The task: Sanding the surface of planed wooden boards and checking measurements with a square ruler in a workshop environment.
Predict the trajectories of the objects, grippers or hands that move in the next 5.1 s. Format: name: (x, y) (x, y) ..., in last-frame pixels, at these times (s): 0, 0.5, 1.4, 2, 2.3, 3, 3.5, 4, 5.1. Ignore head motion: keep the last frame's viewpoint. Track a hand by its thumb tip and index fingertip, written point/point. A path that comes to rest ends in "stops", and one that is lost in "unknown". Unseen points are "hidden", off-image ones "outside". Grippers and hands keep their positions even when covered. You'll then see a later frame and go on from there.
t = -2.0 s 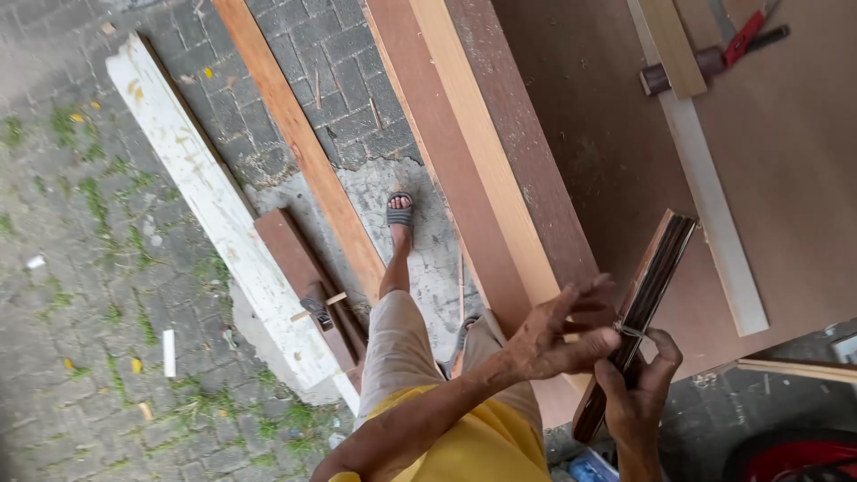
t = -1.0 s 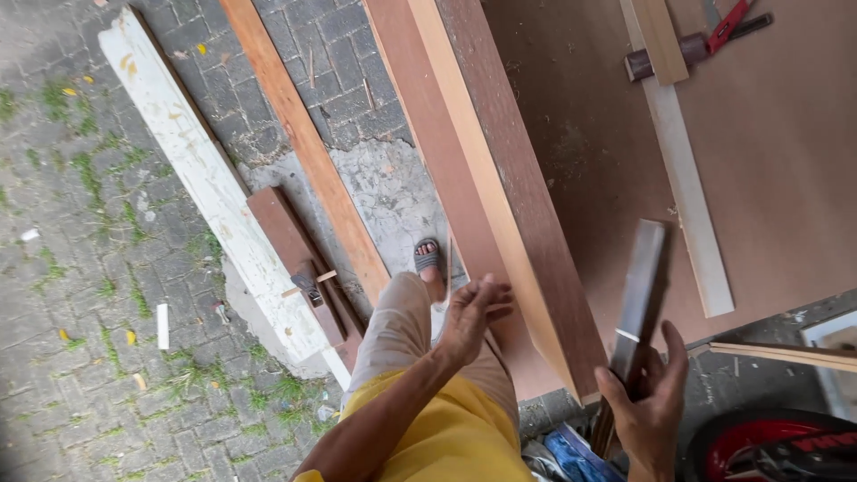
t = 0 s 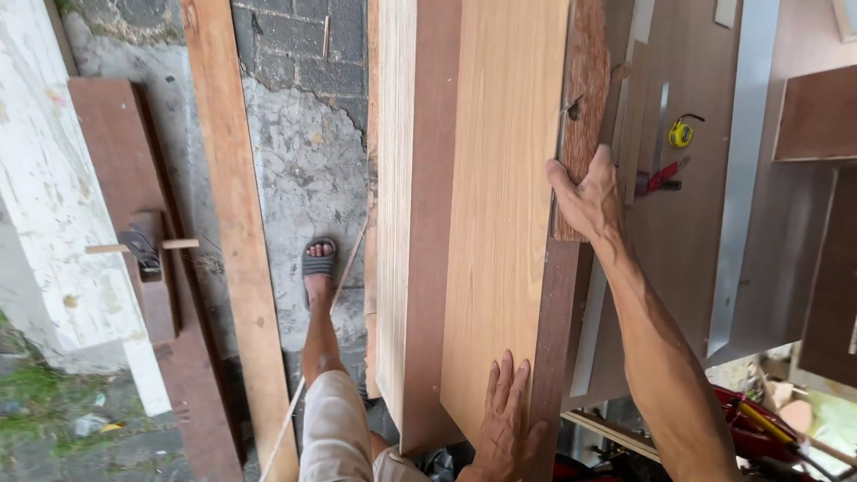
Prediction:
small wooden hand plane: (581, 114) (586, 77) (588, 66) (577, 227) (576, 225) (562, 365) (586, 59) (573, 290) (557, 408)
large laminated wooden panel: (509, 201) (515, 180) (526, 182) (523, 207) (525, 214) (522, 216) (523, 201) (523, 240) (516, 273)
left hand: (546, 418)/(524, 363) (546, 406)/(527, 340) (544, 406)/(528, 339) (548, 417)/(525, 346) outside/(521, 425) (491, 459)/(519, 419) outside/(523, 420) (481, 453)/(519, 417) (495, 465)/(514, 415)
right hand: (553, 163)/(585, 174) (557, 135)/(586, 135) (557, 121)/(589, 121) (543, 276)/(571, 280) (541, 270)/(571, 273) (526, 408)/(551, 396) (557, 99)/(599, 77) (536, 337)/(564, 341) (529, 451)/(549, 445)

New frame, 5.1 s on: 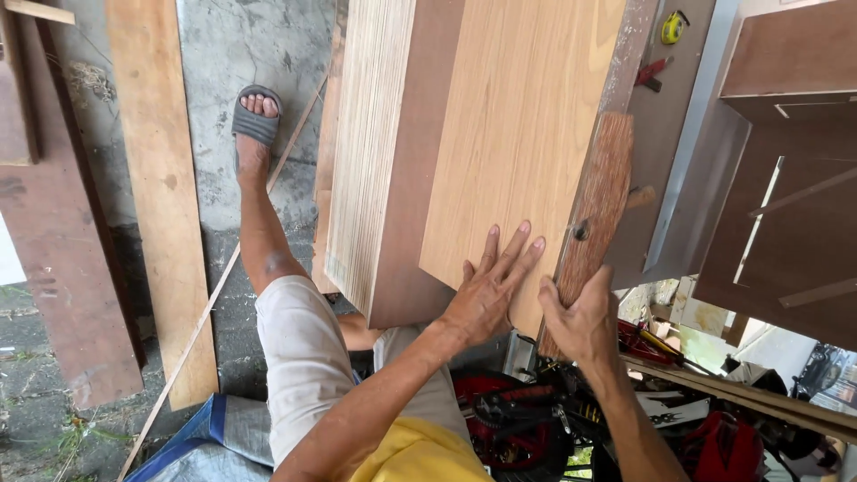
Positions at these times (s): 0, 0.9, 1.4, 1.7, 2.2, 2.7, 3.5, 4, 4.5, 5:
small wooden hand plane: (591, 233) (566, 307) (548, 350) (569, 381) (527, 380) (470, 295) (496, 253) (499, 247) stops
large laminated wooden panel: (525, 120) (513, 163) (514, 159) (533, 153) outside outside outside outside outside outside
left hand: (501, 314)/(539, 244) (493, 311)/(540, 240) (475, 291)/(539, 243) (507, 332)/(543, 259) (521, 344)/(539, 291) (528, 331)/(550, 286) (676, 116)/(681, 48) outside outside/(489, 9) outside
right hand: (553, 285)/(574, 279) (516, 359)/(546, 346) (507, 398)/(539, 392) (542, 435)/(554, 420) (540, 403)/(548, 382) (477, 311)/(488, 291) (525, 256)/(511, 256) (580, 115)/(550, 132) (594, 131)/(570, 138) (591, 106)/(550, 138)

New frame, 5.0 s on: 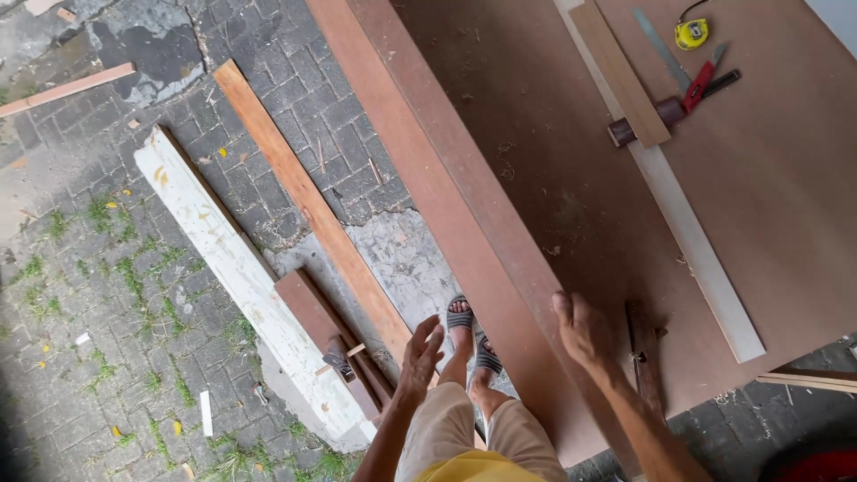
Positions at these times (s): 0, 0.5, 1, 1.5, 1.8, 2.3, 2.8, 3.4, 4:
large laminated wooden panel: (462, 167) (423, 152) (425, 113) (425, 110) (430, 141) (510, 269) (478, 233) stops
short wood-grain laminate strip: (620, 74) (620, 74) (620, 74) (622, 82) (650, 108) (649, 366) (644, 444) (619, 317) (516, 209)
left hand: (439, 329)/(439, 314) (488, 293)/(463, 250) (534, 236)/(500, 245) (541, 231)/(510, 241) (537, 232)/(501, 247) (562, 256)/(558, 225) (537, 328)/(528, 287) (432, 391)/(413, 370) (357, 390)/(349, 389)
right hand: (560, 296)/(563, 313) (527, 320)/(536, 329) (572, 244)/(568, 256) (640, 135)/(669, 120) (643, 150)/(648, 167) (701, 469)/outside outside (652, 427)/(652, 422) (567, 297)/(578, 305)

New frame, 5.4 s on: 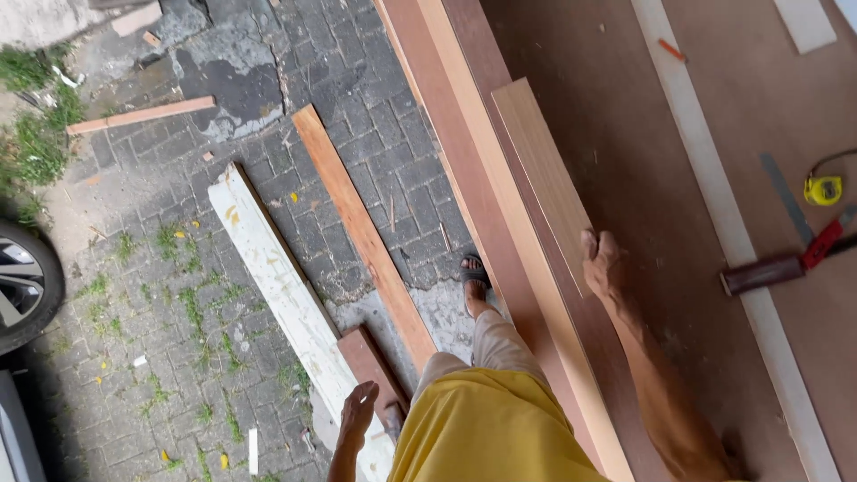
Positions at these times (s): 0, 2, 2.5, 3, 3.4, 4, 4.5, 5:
large laminated wooden panel: (522, 214) (522, 214) (522, 214) (468, 59) (484, 128) (479, 98) (477, 84) (457, 73)
short wood-grain laminate strip: (545, 181) outside outside outside (522, 75) stops
long laminate strip with pale back: (716, 201) (716, 201) (716, 201) (716, 201) (716, 201) (716, 201) (716, 201) (668, 121)
dark maroon sanding block: (763, 274) (763, 274) (763, 274) (763, 274) (763, 274) (759, 281) (685, 209) (660, 199)
right hand: (590, 237)/(600, 256) outside outside (540, 26)/(542, 47) (595, 166)/(605, 180) (707, 285)/(734, 315) (675, 217)/(709, 231) (677, 175)/(713, 172)

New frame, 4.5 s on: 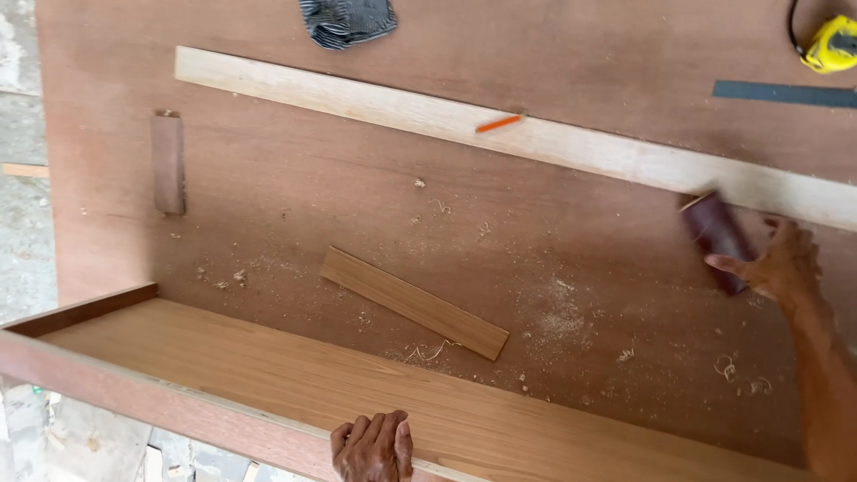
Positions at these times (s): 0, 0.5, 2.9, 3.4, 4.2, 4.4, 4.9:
large laminated wooden panel: (402, 415) (371, 418) (402, 379) (391, 391) (517, 340) stops
long laminate strip with pale back: (576, 147) (568, 146) (333, 400) (341, 451) outside (573, 475) (413, 463)
dark maroon sanding block: (719, 242) (676, 252) stops
left hand: (401, 421)/(405, 416) (399, 429)/(404, 431) (195, 396)/(211, 378) (216, 402)/(162, 388) (226, 430)/(195, 391) (220, 441)/(188, 393) (261, 378)/(220, 348)
right hand: (716, 256)/(766, 215) (654, 195)/(682, 145) unknown

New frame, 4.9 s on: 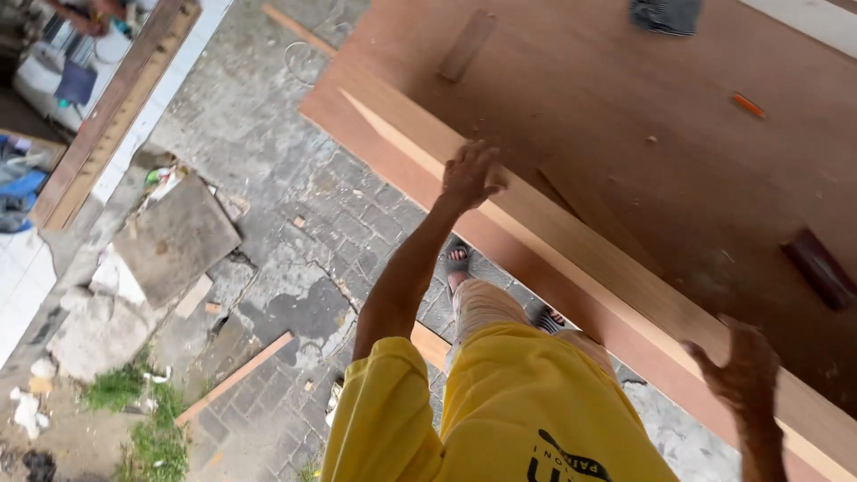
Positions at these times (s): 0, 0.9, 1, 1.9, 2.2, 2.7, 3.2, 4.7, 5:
long laminate strip with pale back: (616, 274) (504, 193) (501, 189) (491, 183) (491, 181) (504, 192) (539, 207) (517, 204) (517, 202)
left hand: (501, 189)/(496, 151) (358, 84)/(359, 83) (361, 82)/(359, 81) (358, 83)/(357, 78) (359, 83)/(355, 78) (367, 91)/(372, 88) (360, 107)/(375, 92) (371, 116)/(386, 88) (400, 109)/(381, 91)
right hand: (685, 345)/(721, 317) (523, 235)/(547, 200) (522, 235)/(545, 198) (523, 235)/(551, 203) (524, 234)/(551, 203) (452, 176)/(468, 147) (478, 192)/(488, 163) (479, 192)/(482, 165) (485, 195)/(492, 169)

